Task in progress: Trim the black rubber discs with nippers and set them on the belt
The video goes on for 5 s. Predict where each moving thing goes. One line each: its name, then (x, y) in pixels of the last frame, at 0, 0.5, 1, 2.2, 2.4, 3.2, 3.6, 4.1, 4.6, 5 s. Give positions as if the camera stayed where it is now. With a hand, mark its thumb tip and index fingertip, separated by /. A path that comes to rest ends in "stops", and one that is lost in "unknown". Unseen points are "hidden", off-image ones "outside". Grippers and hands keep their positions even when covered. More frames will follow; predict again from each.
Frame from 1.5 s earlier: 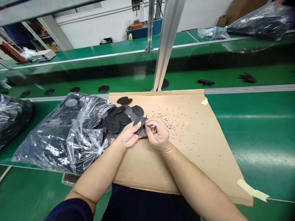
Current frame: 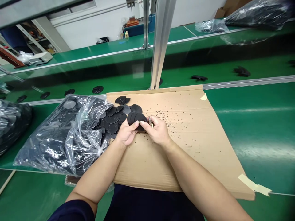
metal nippers with taped handle: (150, 122) (147, 127) (157, 120) (159, 119) (158, 119) (152, 121) (145, 119) (142, 122) (143, 122) (150, 121)
stack of black rubber discs: (137, 119) (137, 123) (131, 112) (119, 86) stops
stack of black rubber discs: (161, 82) hidden hidden (146, 75) (140, 90) (138, 125) (128, 120) (128, 121) (129, 121) (129, 118)
left hand: (139, 122)/(138, 117) (138, 121)/(139, 118) (133, 110)/(128, 104) (142, 76)/(132, 73) (135, 85)/(131, 81) (139, 120)/(138, 118) (130, 114)/(129, 110) (130, 115)/(130, 111) (130, 115)/(129, 111) (134, 117)/(127, 109)
right hand: (141, 122)/(145, 124) (143, 125)/(139, 123) (150, 116)/(150, 115) (150, 116)/(156, 110) (151, 115)/(154, 110) (146, 119)/(147, 117) (145, 124)/(142, 111) (144, 125)/(140, 119) (149, 125)/(142, 119) (146, 122)/(143, 117)

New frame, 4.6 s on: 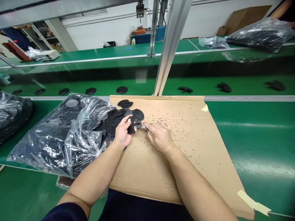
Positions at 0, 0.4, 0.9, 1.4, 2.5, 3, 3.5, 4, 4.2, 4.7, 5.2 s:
metal nippers with taped handle: (144, 127) (152, 127) (146, 134) (143, 133) (141, 135) (152, 126) (135, 123) (150, 124) (146, 129) (152, 128) (152, 126)
stack of black rubber discs: (131, 125) (131, 122) (133, 121) (134, 126) (136, 130) (132, 121) (122, 116) (128, 116) (127, 117) (129, 117) (137, 123)
single black rubber disc: hidden hidden hidden hidden hidden hidden (137, 113) (139, 137) (142, 141) (143, 133) (144, 125)
left hand: (133, 119)/(132, 115) (136, 121)/(130, 113) (134, 118)/(133, 115) (137, 121)/(138, 120) (139, 122)/(139, 122) (132, 117)/(132, 115) (125, 117)/(121, 116) (134, 118)/(131, 117) (132, 117)/(129, 116) (131, 117)/(130, 117) (139, 122)/(137, 118)
right hand: (150, 131)/(143, 124) (148, 128)/(145, 123) (142, 135)/(138, 127) (141, 135)/(138, 129) (144, 138)/(139, 133) (149, 127)/(147, 123) (134, 127)/(135, 121) (144, 123)/(145, 123) (142, 133)/(143, 131) (144, 129)/(146, 128) (145, 125)/(146, 120)

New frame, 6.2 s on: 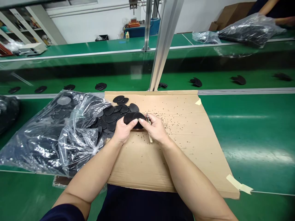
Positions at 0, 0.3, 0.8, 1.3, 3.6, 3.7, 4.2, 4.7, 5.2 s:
metal nippers with taped handle: (149, 122) (149, 123) (145, 124) (152, 122) (151, 117) (153, 119) (147, 118) (140, 120) (140, 120)
stack of black rubber discs: (135, 119) (136, 121) (133, 119) (131, 115) hidden (119, 86) stops
stack of black rubber discs: (163, 85) (163, 85) (163, 85) (163, 85) (133, 81) (126, 93) (125, 114) (127, 116) (127, 116)
left hand: (137, 120)/(136, 116) (139, 121)/(138, 118) (134, 115)/(135, 114) (133, 116)/(129, 110) (128, 85)/(132, 82) (125, 95)/(127, 94) (130, 113)/(129, 113) (131, 115)/(131, 114) (131, 115)/(131, 115)
right hand: (140, 120)/(142, 121) (140, 120)/(143, 122) (139, 123)/(136, 117) (145, 118)/(145, 114) (144, 115)/(151, 111) (147, 115)/(152, 112) (142, 119)/(144, 108) (140, 122)/(139, 114) (141, 123)/(138, 115)

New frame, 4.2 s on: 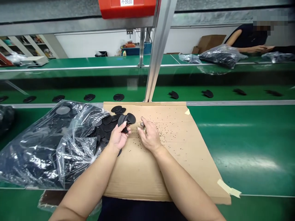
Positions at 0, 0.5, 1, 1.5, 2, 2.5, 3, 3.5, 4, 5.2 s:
metal nippers with taped handle: (143, 126) (137, 128) (137, 129) (137, 129) (137, 129) (143, 128) (133, 132) (132, 133) (133, 135) (139, 113)
stack of black rubber discs: (123, 123) (125, 124) (125, 124) (125, 124) (125, 124) (126, 122) (126, 127) (127, 129) (128, 132) (126, 119)
left hand: (127, 122)/(127, 121) (128, 123)/(128, 123) (128, 124)/(128, 124) (128, 124)/(128, 124) (129, 124)/(128, 124) (127, 123)/(126, 123) (128, 124)/(129, 120) (129, 126)/(131, 121) (131, 127)/(132, 124) (126, 119)/(125, 121)
right hand: (138, 127)/(140, 117) (136, 130)/(136, 122) (138, 131)/(135, 124) (140, 132)/(136, 125) (140, 134)/(134, 127) (138, 128)/(139, 120) (134, 134)/(131, 127) (133, 135)/(131, 129) (138, 138)/(133, 136) (136, 115)/(136, 114)

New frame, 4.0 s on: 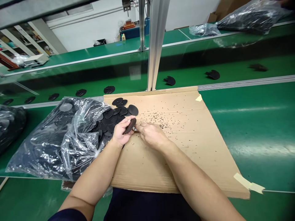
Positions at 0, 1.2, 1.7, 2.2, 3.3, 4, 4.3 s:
metal nippers with taped handle: (136, 129) (142, 104) (146, 122) (150, 119) (148, 120) (141, 123) (138, 124)
stack of black rubber discs: (130, 126) (123, 113) (131, 119) (132, 117) (134, 120) (133, 122) (132, 123)
left hand: (132, 121)/(134, 117) (127, 113)/(126, 114) (134, 118)/(133, 116) (136, 120)/(132, 114) (136, 122)/(135, 116) unknown
right hand: (141, 131)/(136, 129) (139, 107)/(139, 106) (147, 124)/(140, 122) (142, 119)/(140, 118) (139, 120)/(139, 119) unknown

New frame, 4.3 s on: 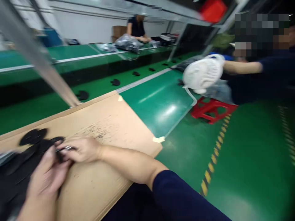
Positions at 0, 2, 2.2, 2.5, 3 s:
stack of black rubber discs: (58, 153) (62, 146) (64, 146) (61, 148) (60, 149)
left hand: (57, 149)/(62, 143) (58, 148)/(64, 136) (59, 148)/(65, 135) (58, 151)/(67, 138) (55, 151)/(65, 138)

